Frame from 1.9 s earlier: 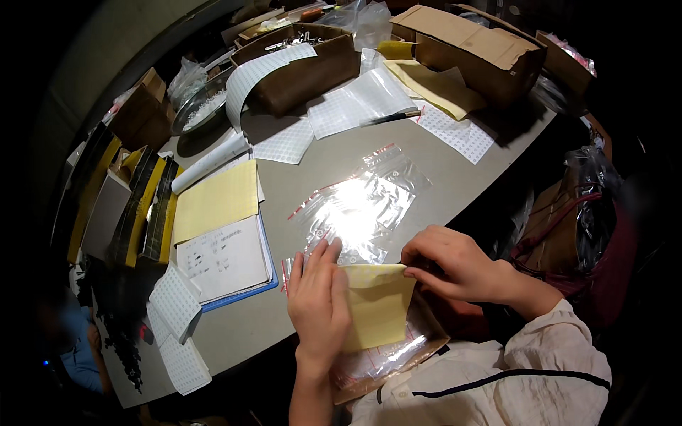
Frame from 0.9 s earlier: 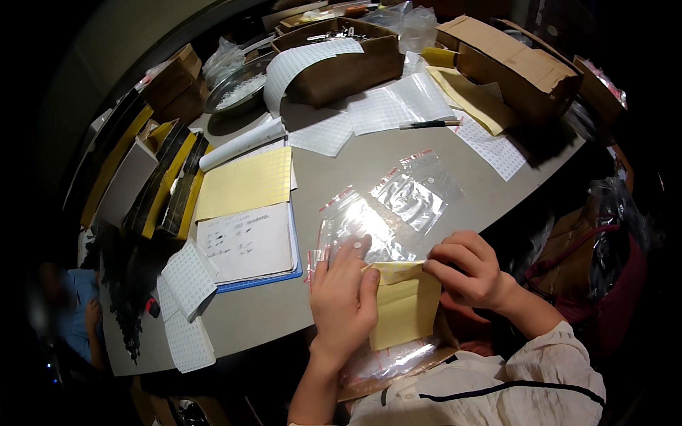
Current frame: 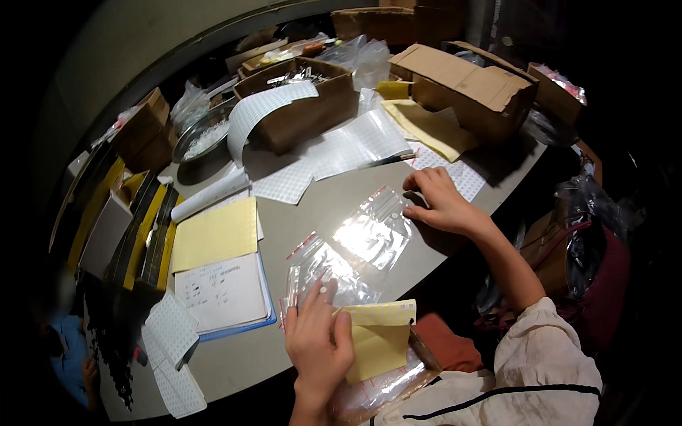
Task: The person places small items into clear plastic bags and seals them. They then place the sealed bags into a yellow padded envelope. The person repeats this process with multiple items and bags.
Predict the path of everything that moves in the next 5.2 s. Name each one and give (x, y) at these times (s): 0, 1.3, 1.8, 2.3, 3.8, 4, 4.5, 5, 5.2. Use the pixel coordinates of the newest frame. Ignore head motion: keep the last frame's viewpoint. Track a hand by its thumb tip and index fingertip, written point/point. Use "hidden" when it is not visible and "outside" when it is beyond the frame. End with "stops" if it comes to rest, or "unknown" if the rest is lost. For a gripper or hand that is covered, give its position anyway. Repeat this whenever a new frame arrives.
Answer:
yellow sticker backing sheet: (378, 335) (376, 341) (382, 344) (381, 343) (368, 348) (347, 364) outside (337, 416) (341, 409)
bunch of clear zip bags: (352, 250) (349, 256) (355, 260) (355, 260) (338, 269) (324, 278) (355, 374) (358, 376) (362, 376)
left hand: (341, 315)/(337, 300) (349, 319)/(341, 319) (360, 321)/(355, 319) (354, 317)/(351, 316) (344, 323)/(344, 307) (316, 333)/(324, 324) (334, 415)/(347, 410) (288, 400)/(292, 393) (298, 397)/(295, 387)
right hand: (407, 213)/(407, 189) (384, 293)/(381, 283) (418, 299)/(411, 286) (421, 323)/(419, 314) (362, 292)/(339, 230) (349, 332)/(299, 271) (376, 387)/(352, 388) (378, 383)/(347, 357) (367, 384)/(338, 371)

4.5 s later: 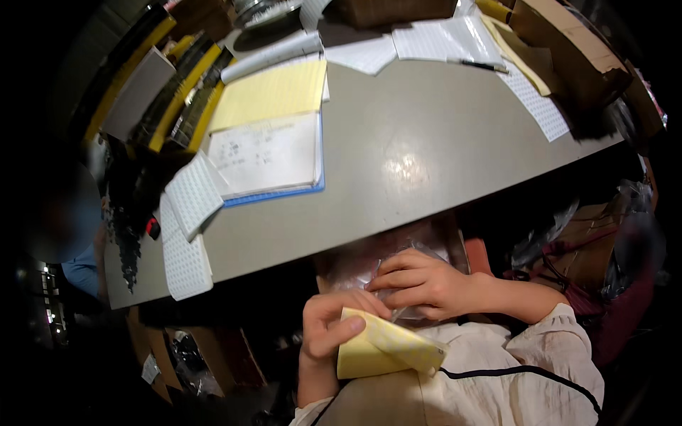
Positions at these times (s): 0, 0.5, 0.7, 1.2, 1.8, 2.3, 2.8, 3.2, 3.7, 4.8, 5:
yellow sticker backing sheet: (384, 347) (356, 323) (364, 317) (400, 274) (327, 268) (279, 315) (301, 348) (314, 338) (311, 337) (323, 343) (341, 323)
bunch of clear zip bags: (389, 279) (398, 281) (398, 283) (399, 286) (294, 334) (245, 352) (229, 350) stops
open black and yellow cardboard box: (389, 266) (389, 266) (389, 266) (399, 275) (294, 325) (239, 350) (233, 350) stops
small clear zip bag with red strip: hidden hidden hidden hidden hidden hidden hidden hidden hidden (330, 348) (351, 322)
left hand: (357, 323)/(371, 319) (308, 292)/(314, 285) (321, 290)/(320, 278) (344, 295)/(326, 274) (290, 360)/(283, 350) (247, 375)/(245, 370) (324, 331)/(323, 330) (305, 333)/(302, 338) (306, 338)/(307, 340) (305, 348)/(306, 343) (320, 334)/(323, 327)
right hand: (406, 302)/(381, 295) (418, 297)/(392, 255) (403, 294)/(376, 270) (440, 240)/(432, 234) (369, 240)/(346, 221) (269, 292)/(273, 287) (282, 329)/(279, 329) (290, 317)/(287, 315) (291, 317)/(289, 314) (337, 315)/(313, 298) (369, 277)/(352, 264)

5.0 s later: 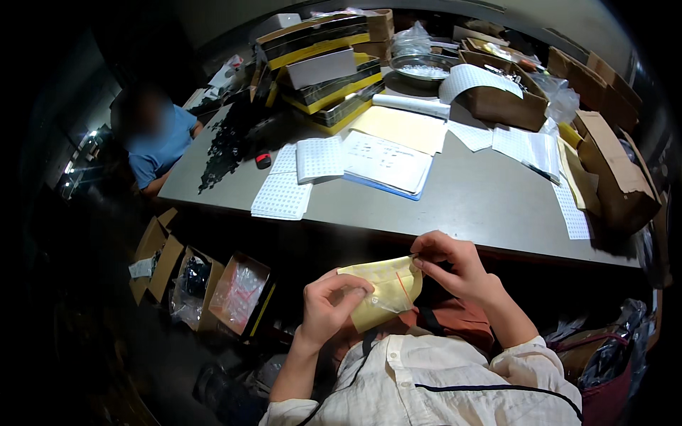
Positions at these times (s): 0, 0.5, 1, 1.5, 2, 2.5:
yellow sticker backing sheet: (384, 290) (403, 280) (404, 261) (409, 281) (394, 277) (378, 295)
small clear zip bag with red strip: (390, 294) (406, 260) (414, 243) (397, 264) (377, 244) (355, 260)
left hand: (362, 292)/(368, 287) (380, 254)/(387, 256) (387, 250)/(394, 247) (392, 263)/(398, 261) (380, 257)/(389, 257) (352, 270)/(367, 268)
right hand: (421, 265)/(416, 250) (452, 256)/(452, 244) (425, 279)/(427, 275) (426, 298)/(427, 294) (403, 260)/(405, 252) (389, 268)/(392, 252)

